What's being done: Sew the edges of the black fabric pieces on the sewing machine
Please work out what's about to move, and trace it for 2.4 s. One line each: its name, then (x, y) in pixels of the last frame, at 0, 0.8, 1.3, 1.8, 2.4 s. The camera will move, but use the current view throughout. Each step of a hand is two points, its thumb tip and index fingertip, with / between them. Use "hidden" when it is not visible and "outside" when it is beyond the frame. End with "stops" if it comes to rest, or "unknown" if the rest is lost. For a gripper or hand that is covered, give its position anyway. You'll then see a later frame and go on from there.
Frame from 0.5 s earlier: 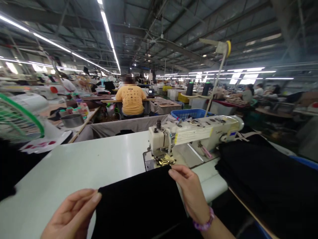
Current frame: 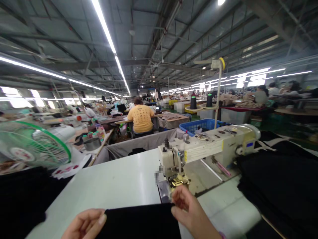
black fabric piece: (139, 224) (155, 233) (157, 222) (160, 220) (150, 201)
right hand: (169, 202)/(171, 193) outside outside outside (187, 220)/(180, 221)

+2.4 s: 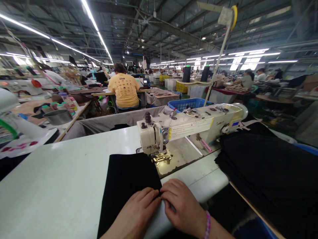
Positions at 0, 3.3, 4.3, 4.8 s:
black fabric piece: hidden (302, 174) (92, 226) outside
right hand: (167, 202)/(160, 203) outside/(313, 130) (129, 168)/(130, 158) outside

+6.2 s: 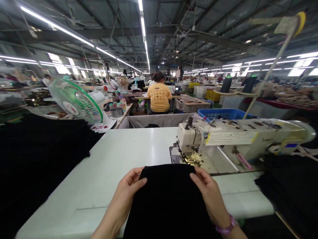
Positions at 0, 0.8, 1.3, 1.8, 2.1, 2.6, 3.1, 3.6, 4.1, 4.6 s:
black fabric piece: (168, 204) (171, 204) (172, 198) (160, 192) (165, 198) (172, 192) (175, 190) (167, 165) (164, 146) (159, 152)
left hand: (148, 178)/(146, 172) (142, 173)/(139, 175) (140, 174)/(132, 172) unknown
right hand: (191, 174)/(190, 169) (201, 176)/(201, 172) (197, 171)/(197, 170) (194, 189)/(196, 181) (198, 226)/(196, 225) (208, 214)/(201, 214) (207, 213)/(199, 210) (196, 191)/(191, 187) (188, 168)/(185, 165) (186, 179)/(182, 168)

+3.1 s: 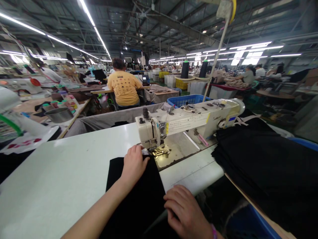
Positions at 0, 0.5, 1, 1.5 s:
black fabric piece: (139, 198) (129, 172) (124, 150) (119, 158)
left hand: (147, 159)/(146, 155) (147, 192)/(159, 184) (146, 161)/(151, 160) (138, 167)/(141, 160)
right hand: (173, 208)/(164, 210) (163, 189)/(156, 187) (155, 165)/(152, 164) (153, 178)/(148, 168)

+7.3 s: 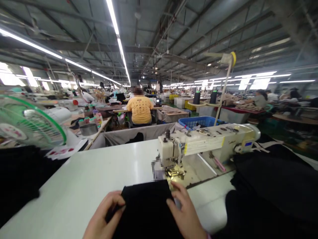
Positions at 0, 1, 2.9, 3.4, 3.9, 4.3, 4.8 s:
black fabric piece: (147, 212) (150, 236) (153, 227) (157, 226) (129, 211) (152, 216) (155, 217)
left hand: (124, 205)/(121, 210) (112, 216)/(114, 209) unknown
right hand: (169, 201)/(168, 200) (178, 188)/(175, 184) (179, 186)/(179, 184) (177, 184)/(180, 182) outside/(172, 229) (193, 238)/(182, 237) outside

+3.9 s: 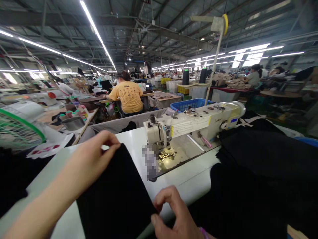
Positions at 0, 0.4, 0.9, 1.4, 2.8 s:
black fabric piece: (114, 199) (142, 197) (146, 197) (146, 195) (135, 161)
right hand: (160, 215)/(157, 206) (179, 209)/(169, 210) (182, 211)/(174, 212) (181, 208)/(173, 208) (166, 175)/(160, 172)

